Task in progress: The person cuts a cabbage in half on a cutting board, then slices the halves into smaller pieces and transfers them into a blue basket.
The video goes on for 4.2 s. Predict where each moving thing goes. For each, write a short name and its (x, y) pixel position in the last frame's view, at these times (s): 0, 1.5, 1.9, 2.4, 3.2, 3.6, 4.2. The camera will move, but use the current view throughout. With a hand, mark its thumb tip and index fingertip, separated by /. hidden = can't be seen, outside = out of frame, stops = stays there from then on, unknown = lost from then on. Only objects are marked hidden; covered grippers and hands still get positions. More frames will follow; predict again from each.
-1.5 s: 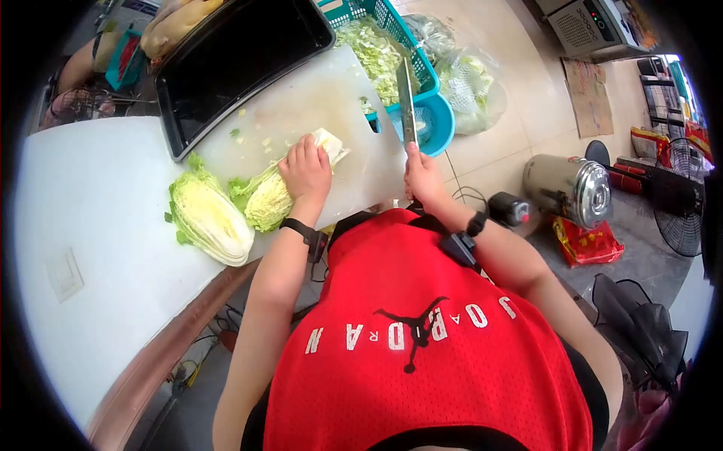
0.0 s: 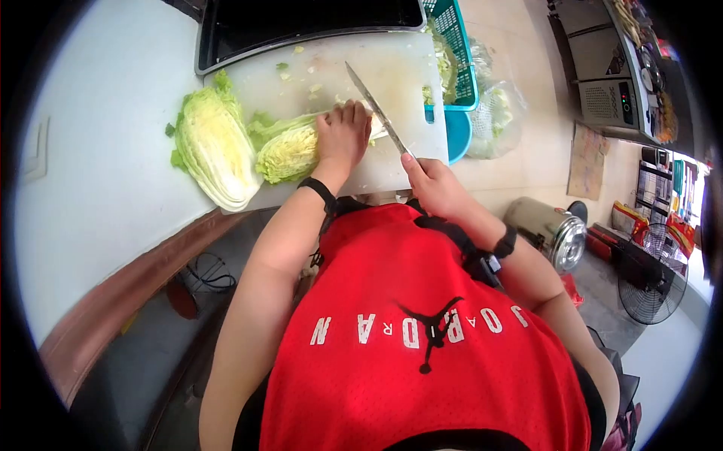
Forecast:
steel cleaver: (382, 117) (369, 95) (375, 102) (376, 115) (372, 114) (361, 95) (372, 108)
left hand: (368, 116)/(357, 102) (366, 120)/(357, 103) (364, 117)/(353, 98) (365, 120)/(353, 99) (361, 120)/(351, 99) (361, 120)/(354, 99) (358, 112)/(337, 101)
right hand: (405, 151)/(417, 183) (380, 115)/(390, 144) (396, 136)/(405, 171) (397, 145)/(408, 179) (387, 144)/(396, 179) (374, 121)/(383, 156) (396, 138)/(404, 172)

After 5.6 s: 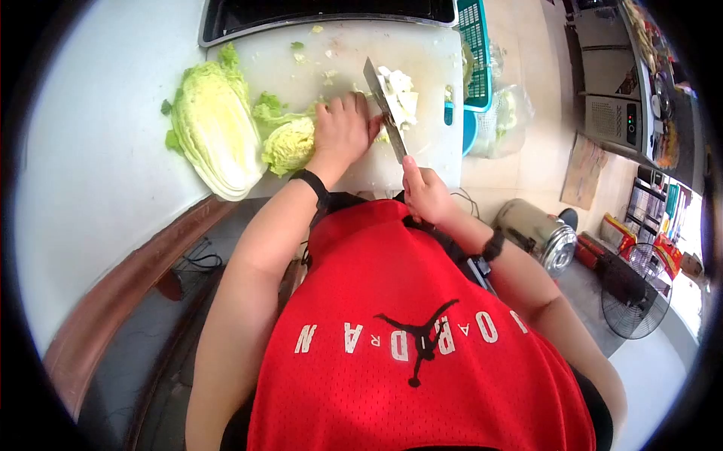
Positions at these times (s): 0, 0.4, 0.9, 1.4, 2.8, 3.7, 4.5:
steel cleaver: (389, 120) (378, 96) (390, 110) (385, 122) (383, 99) (384, 141) (372, 101)
left hand: (375, 116)/(356, 101) (373, 117)/(358, 102) (370, 109)/(351, 103) (364, 113)/(347, 104) (356, 115)/(347, 106) stops
right hand: (404, 154)/(410, 188) (387, 122)/(393, 155) (415, 149)/(418, 187) (406, 154)/(412, 190) (401, 121)/(402, 159) (410, 179)/(411, 223) (391, 124)/(392, 161)

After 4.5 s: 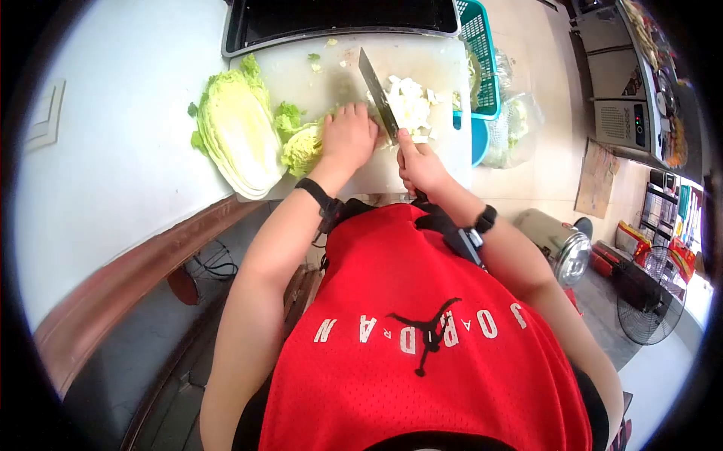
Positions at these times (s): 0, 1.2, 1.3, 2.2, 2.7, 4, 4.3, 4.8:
steel cleaver: (383, 106) (375, 127) (371, 118) (371, 119) (381, 136) (370, 138) (373, 145) (356, 115)
left hand: (370, 118)/(361, 111) (359, 119)/(349, 117) (359, 119)/(350, 117) (357, 118)/(344, 120) (353, 120)/(344, 118) (352, 126)/(342, 124) (351, 126)/(341, 122) (343, 117)/(334, 118)
right hand: (401, 126)/(403, 161) (393, 156)/(399, 189) (387, 149)/(392, 182) (399, 141)/(409, 178) (409, 163)/(419, 200) (396, 165)/(409, 201) (399, 174)/(411, 207) (375, 128)/(383, 163)

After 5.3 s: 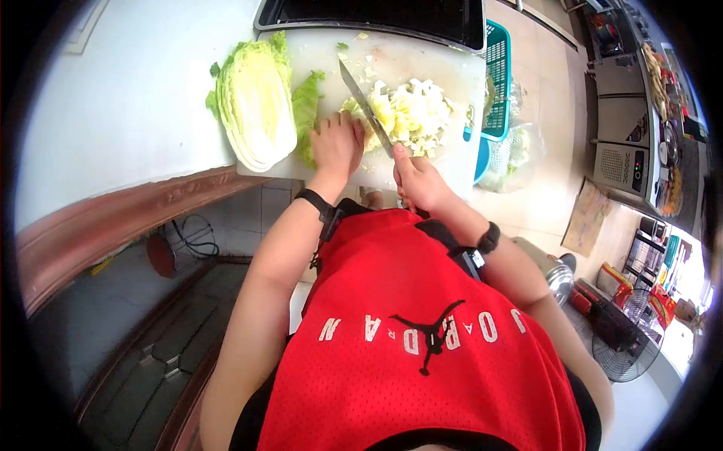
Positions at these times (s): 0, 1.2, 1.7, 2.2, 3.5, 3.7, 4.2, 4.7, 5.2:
steel cleaver: (373, 120) (373, 116) (368, 134) (364, 132) (367, 145) (351, 131) (352, 127) (364, 140) (395, 130)
left hand: (356, 119)/(345, 119) (348, 121)/(343, 121) (350, 122)/(345, 121) (351, 123)/(344, 119) (342, 130)/(339, 130) (341, 128)/(337, 130) (338, 132)/(335, 132) (332, 134)/(331, 138) (332, 127)/(329, 128)
right hand: (396, 141)/(402, 180) (393, 133)/(398, 169) (394, 157)/(402, 196) (383, 157)/(394, 189) (396, 176)/(410, 213) (372, 158)/(380, 193) (375, 158)/(380, 172) (378, 146)/(394, 182) (420, 158)/(425, 199)

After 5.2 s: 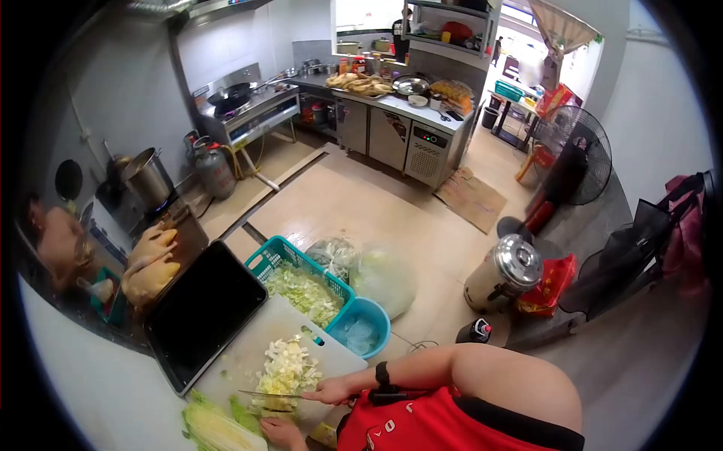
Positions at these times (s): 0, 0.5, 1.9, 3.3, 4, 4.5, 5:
steel cleaver: (277, 396) (293, 383) (261, 415) (266, 424) (276, 415) (265, 416) (273, 419)
left hand: (267, 416)/(268, 417) (261, 418)/(258, 421) (268, 412)/(267, 415) (272, 423)/(267, 421) (278, 428)/(271, 423) (274, 422)/(272, 423) (273, 423)/(269, 423)
right hand: (302, 392)/(336, 400) (319, 380)/(350, 386) (283, 416)/(308, 424) (286, 422)/(313, 430) (298, 421)/(326, 422) (283, 414)/(311, 421) (289, 413)/(316, 416)

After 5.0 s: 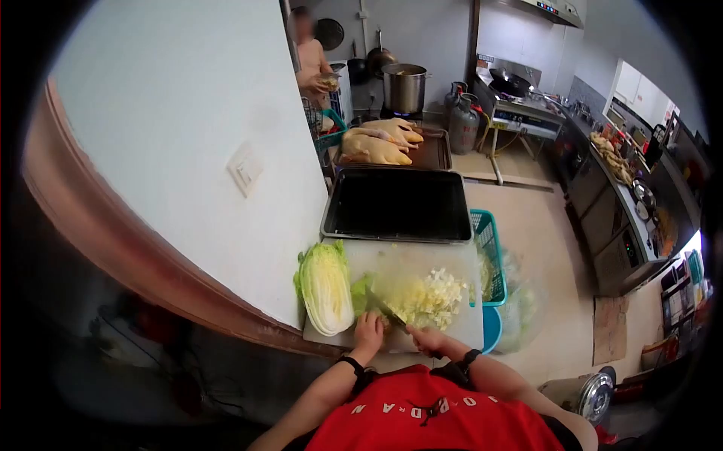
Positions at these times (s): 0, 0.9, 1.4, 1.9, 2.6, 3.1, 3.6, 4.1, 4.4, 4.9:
steel cleaver: (390, 315) (396, 307) (380, 317) (382, 324) (376, 314) (470, 289) (484, 285) (488, 283) (487, 285) (517, 269)
napa cabbage half with crinkled yellow leaves: (376, 313) (382, 316) (375, 320) (375, 322) (374, 318) (401, 300) stops
left hand: (379, 317)/(376, 315) (380, 322)/(375, 317) (378, 323)/(377, 320) (375, 330)/(375, 323) (376, 331)/(376, 326) (407, 310)/(401, 287) (463, 292)/(460, 278) (458, 285)/(455, 280) (458, 278)/(455, 272) (508, 299)/(496, 281)
right hand: (407, 322)/(419, 343) (416, 328)/(420, 342) (396, 338)/(403, 354) (398, 343)/(406, 360) (391, 328)/(398, 351) (477, 320)/(474, 329) (500, 304)/(495, 314) (503, 301)/(499, 312) (502, 302)/(498, 313) (527, 287)/(524, 297)

